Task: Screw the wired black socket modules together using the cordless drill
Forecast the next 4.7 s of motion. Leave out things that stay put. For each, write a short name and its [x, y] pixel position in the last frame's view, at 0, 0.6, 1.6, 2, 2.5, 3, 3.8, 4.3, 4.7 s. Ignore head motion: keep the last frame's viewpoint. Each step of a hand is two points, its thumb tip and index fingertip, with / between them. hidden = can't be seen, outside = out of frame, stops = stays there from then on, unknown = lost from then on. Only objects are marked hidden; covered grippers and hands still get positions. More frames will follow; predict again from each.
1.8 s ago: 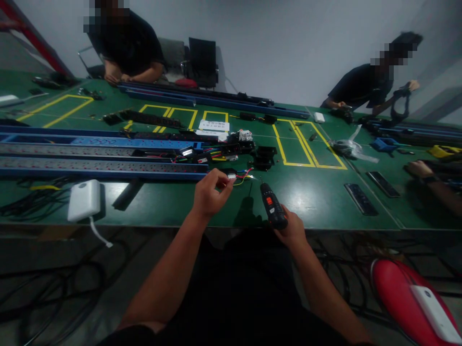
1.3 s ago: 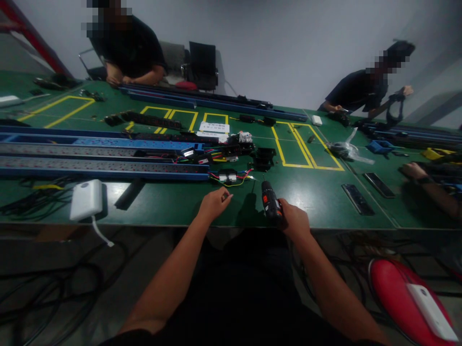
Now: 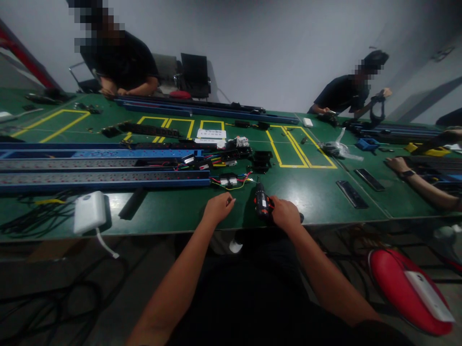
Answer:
small wired module with red and yellow leads: [230, 182] [230, 182] [238, 179] stops
left hand: [234, 200]/[231, 202] [234, 200]/[232, 202] [247, 172]/[244, 170] [247, 175]/[245, 173] [246, 171]/[244, 171] [245, 171]/[245, 169] stops
right hand: [275, 207]/[272, 200] [273, 209]/[270, 200] [276, 184]/[277, 174] [264, 166]/[268, 155] [269, 170]/[267, 160] [270, 171]/[266, 160] [268, 171]/[262, 160] stops

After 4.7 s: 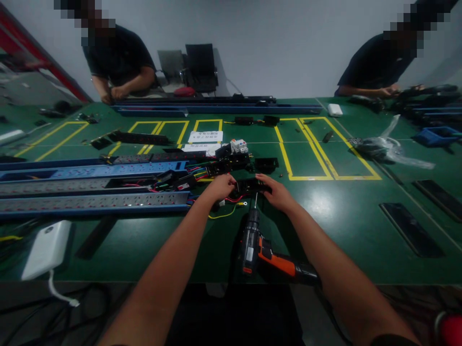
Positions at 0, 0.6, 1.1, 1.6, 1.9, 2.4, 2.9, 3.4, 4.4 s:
left hand: [232, 186]/[235, 187] [233, 188]/[236, 187] [233, 194]/[235, 195] [233, 187]/[235, 188] [232, 183]/[232, 183] [232, 186]/[234, 184] [231, 187]/[234, 186] [230, 189]/[234, 189] [245, 170]/[247, 171]

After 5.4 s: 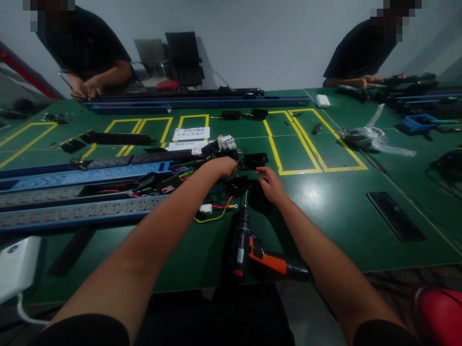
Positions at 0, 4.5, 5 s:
black and orange cordless drill: [247, 248] hidden [279, 306]
left hand: [227, 176]/[233, 175] [153, 287]/[165, 269] [153, 287]/[165, 267]

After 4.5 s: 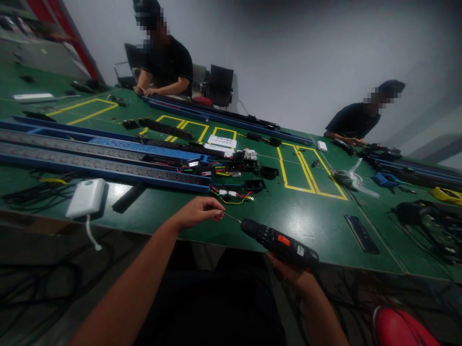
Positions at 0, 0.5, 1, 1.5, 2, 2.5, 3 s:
black and orange cordless drill: hidden [288, 242] [301, 243] [324, 221] [312, 193] [296, 182] hidden
left hand: [221, 214]/[223, 210] [225, 211]/[226, 207] [226, 217]/[228, 207] [234, 170]/[232, 170] [251, 181]/[250, 172] [253, 187]/[249, 181] [250, 187]/[248, 182]

